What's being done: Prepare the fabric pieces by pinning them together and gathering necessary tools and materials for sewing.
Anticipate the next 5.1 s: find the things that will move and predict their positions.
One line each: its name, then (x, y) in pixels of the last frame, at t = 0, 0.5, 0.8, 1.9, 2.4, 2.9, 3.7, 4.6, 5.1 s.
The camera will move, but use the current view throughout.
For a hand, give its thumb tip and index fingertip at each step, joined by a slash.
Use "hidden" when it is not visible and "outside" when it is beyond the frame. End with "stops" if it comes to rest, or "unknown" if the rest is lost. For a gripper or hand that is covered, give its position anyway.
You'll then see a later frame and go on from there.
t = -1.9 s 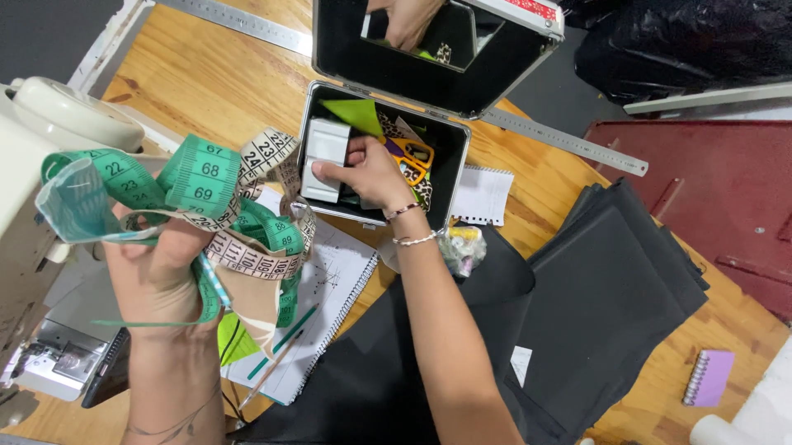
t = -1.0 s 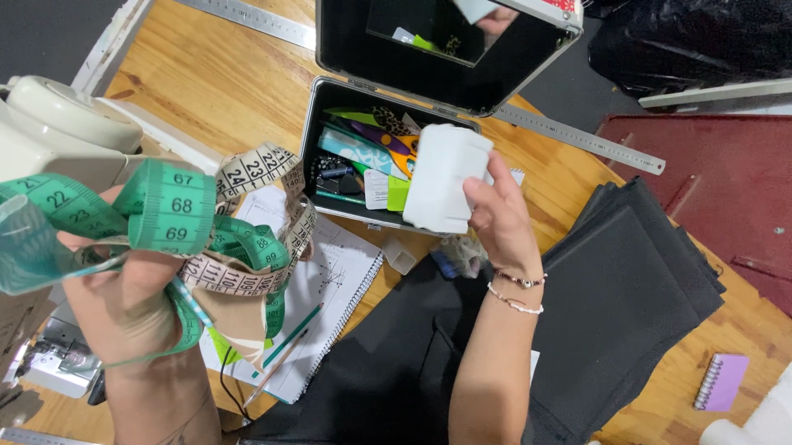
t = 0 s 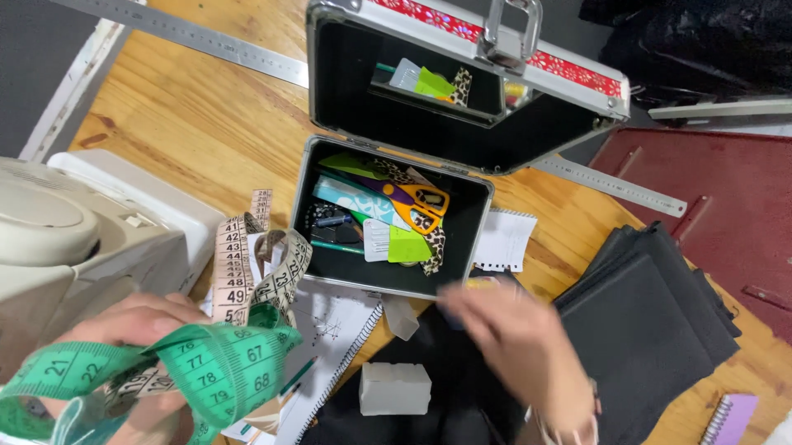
bundle of green and beige measuring tapes: (217, 346) (234, 360) (239, 364) (244, 368) (245, 364) (234, 352) (246, 333) (395, 232) (398, 279)
clear bag of sewing notions: (476, 289) (476, 289) (476, 289) (476, 289) (476, 289) (476, 289) (476, 289) (476, 289) (479, 308)
orange and purple scissors: (408, 200) (393, 188) (379, 183) (428, 192) (441, 186) (417, 202) (380, 228) (428, 253) (428, 253)
white tag with lime green paper: (394, 242) (377, 237) (404, 199) (403, 217) (401, 186) (401, 205) (367, 248) (378, 259) (378, 259)
left hand: (182, 381)/(165, 331) (217, 381)/(192, 336) (230, 373)/(201, 330) (250, 358)/(220, 324) (253, 353)/(225, 323) (247, 342)/(220, 312) (258, 332)/(226, 295) (369, 222)/(394, 209) (422, 298)/(440, 256)
right hand: (450, 316)/(438, 302) (405, 250)/(394, 222) (431, 206)/(426, 197) (428, 218)/(427, 220) (391, 220)/(386, 215) (433, 226)/(414, 189) (395, 251)/(383, 223) (471, 226)/(471, 206) (459, 322)/(502, 273)

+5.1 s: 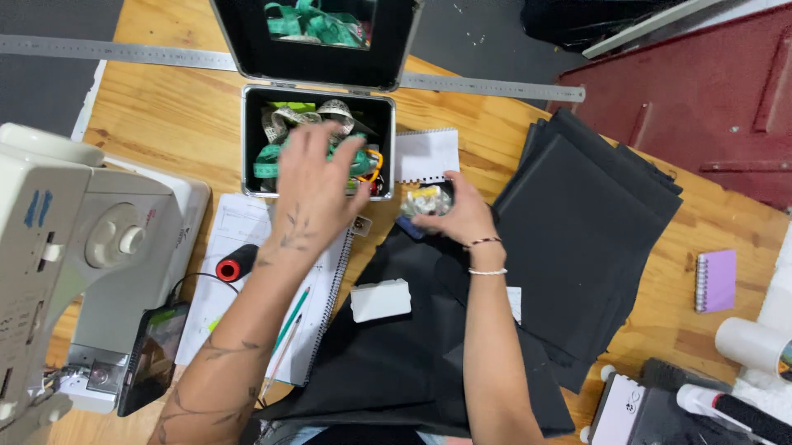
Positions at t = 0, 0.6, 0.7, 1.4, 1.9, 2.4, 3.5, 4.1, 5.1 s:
white plastic box: (380, 300) (380, 300) (394, 298) (291, 131) (287, 131) (280, 135) hidden hidden hidden
clear bag of sewing notions: (426, 204) (433, 153) (429, 154) (437, 134) (333, 144) (342, 158) hidden hidden hidden
small white spiral notepad: (427, 155) (427, 155) (414, 141) (410, 139) hidden hidden hidden hidden hidden
left hand: (362, 188)/(362, 147) (379, 308)/(388, 270) (378, 319)/(393, 277) (308, 155)/(266, 100) (307, 157)/(280, 110) (326, 181)/(318, 134) (300, 184)/(297, 174) (311, 206)/(318, 138) (314, 197)/(261, 129)
right hand: (413, 220)/(442, 177) (414, 155)/(442, 142) (412, 153)/(440, 140) (421, 145)/(454, 122) (335, 174)/(327, 128) (349, 109)/(354, 99) (369, 236)/(383, 197) (386, 240)/(378, 236) (377, 197)/(393, 170)

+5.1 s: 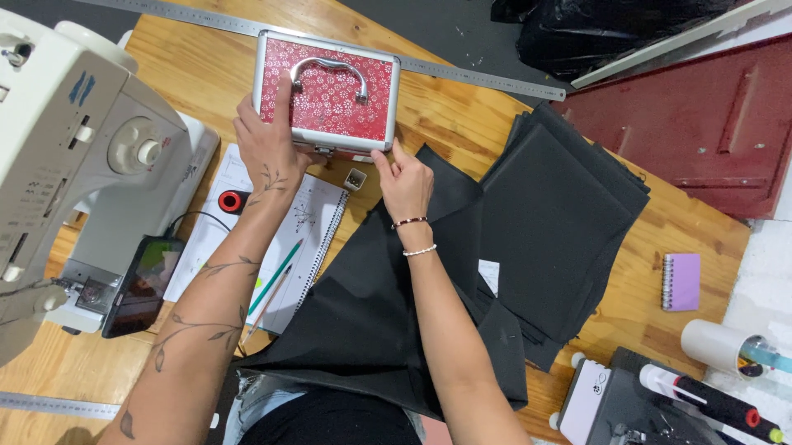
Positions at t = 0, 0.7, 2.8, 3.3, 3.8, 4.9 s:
red patterned sewing case with mirrored lid: (327, 96) (329, 200) hidden hidden hidden hidden
left hand: (318, 154)/(281, 75) (328, 361)/(316, 327) outside outside outside outside
right hand: (376, 153)/(392, 134) (431, 303)/(427, 299) unknown

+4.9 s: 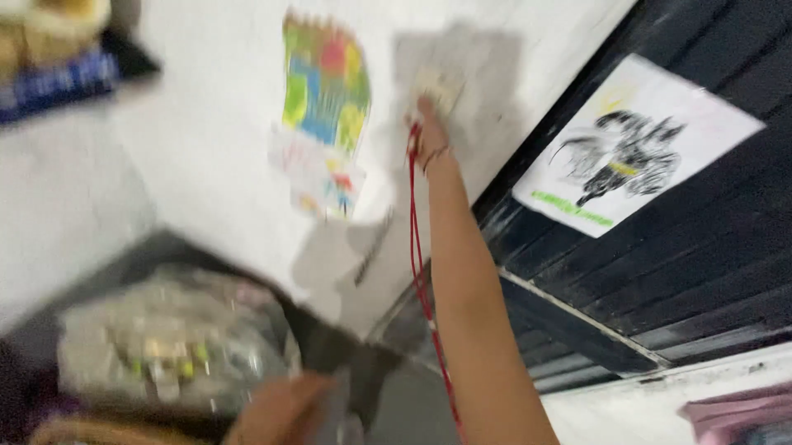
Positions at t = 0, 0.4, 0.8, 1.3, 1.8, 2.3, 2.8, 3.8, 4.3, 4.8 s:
red extension cord with white plug: (416, 235) (408, 224) (343, 207) outside hidden hidden hidden hidden hidden hidden
left hand: (327, 408)/(333, 378) (324, 395)/(326, 374) (352, 366)/(332, 302) outside outside unknown
right hand: (424, 91)/(410, 118) (426, 93)/(406, 118) (375, 121)/(354, 154) outside unknown

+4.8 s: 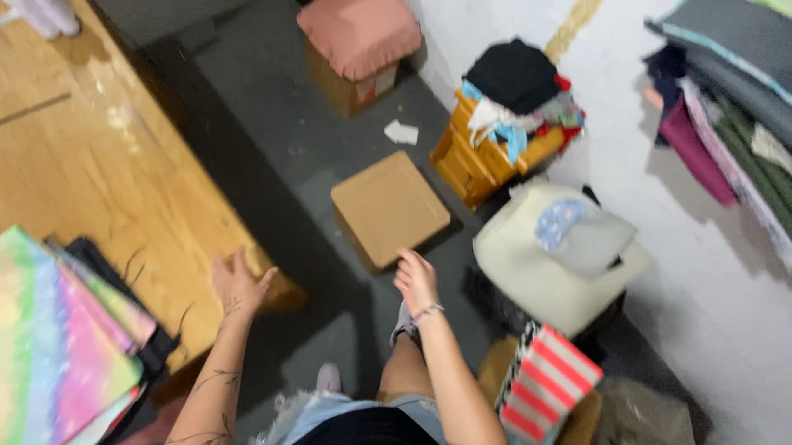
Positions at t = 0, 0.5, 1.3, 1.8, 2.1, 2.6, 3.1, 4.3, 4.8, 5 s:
left hand: (274, 269)/(242, 246) (282, 264)/(227, 248) (282, 276)/(224, 262) (281, 160)/(235, 148) outside outside outside outside outside outside
right hand: (397, 252)/(403, 255) (449, 145)/(449, 151) (397, 122)/(402, 126) (338, 50)/(339, 53) outside outside outside outside outside outside

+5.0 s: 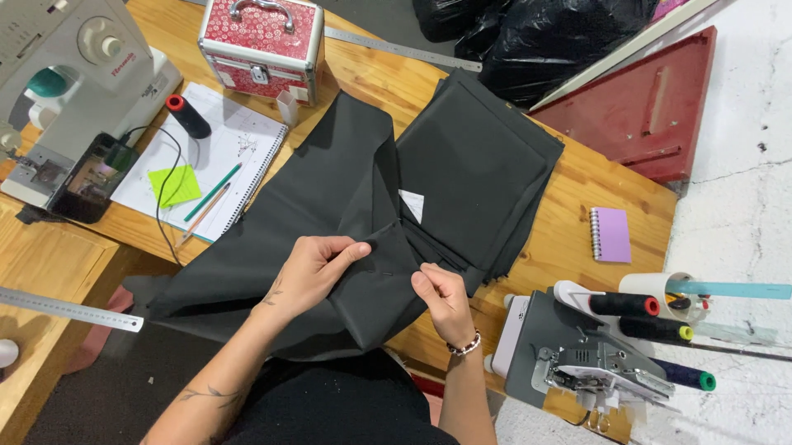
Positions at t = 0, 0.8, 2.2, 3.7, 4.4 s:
left hand: (360, 246)/(361, 266) (371, 271)/(362, 278) (347, 241)/(360, 248) (359, 283)/(358, 272) (364, 283)/(367, 287)
right hand: (416, 270)/(422, 301) (424, 253)/(417, 255) (388, 258)/(379, 287) (412, 217)/(426, 218) (358, 205)/(380, 208)

